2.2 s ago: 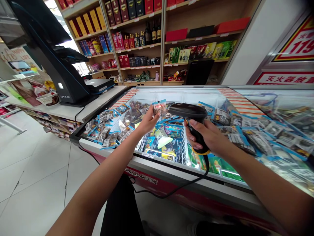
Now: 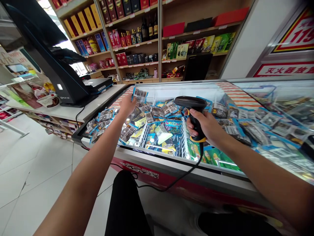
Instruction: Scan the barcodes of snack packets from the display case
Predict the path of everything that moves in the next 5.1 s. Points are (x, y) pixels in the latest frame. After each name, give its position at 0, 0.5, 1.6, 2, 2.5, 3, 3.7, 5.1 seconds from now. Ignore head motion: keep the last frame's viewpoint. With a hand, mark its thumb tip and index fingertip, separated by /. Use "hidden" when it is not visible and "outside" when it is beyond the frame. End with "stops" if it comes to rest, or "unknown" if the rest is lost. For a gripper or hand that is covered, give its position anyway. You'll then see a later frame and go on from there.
black and yellow barcode scanner: (194, 112) (192, 112) (192, 113) (190, 114) (188, 114) (189, 114) (187, 115) (185, 117)
blue-edged clear snack packet: (140, 96) (154, 101) (162, 104) (163, 104) (163, 104) (164, 104) (165, 103) (158, 102)
left hand: (136, 98)/(135, 101) (149, 96)/(149, 100) (155, 101)/(160, 97) unknown
right hand: (185, 109)/(188, 115) (184, 112)/(187, 120) (184, 112)/(184, 120) (182, 114)/(183, 122) (181, 113)/(181, 122) (183, 112)/(182, 120) (181, 114)/(181, 123) (174, 120)/(179, 128)

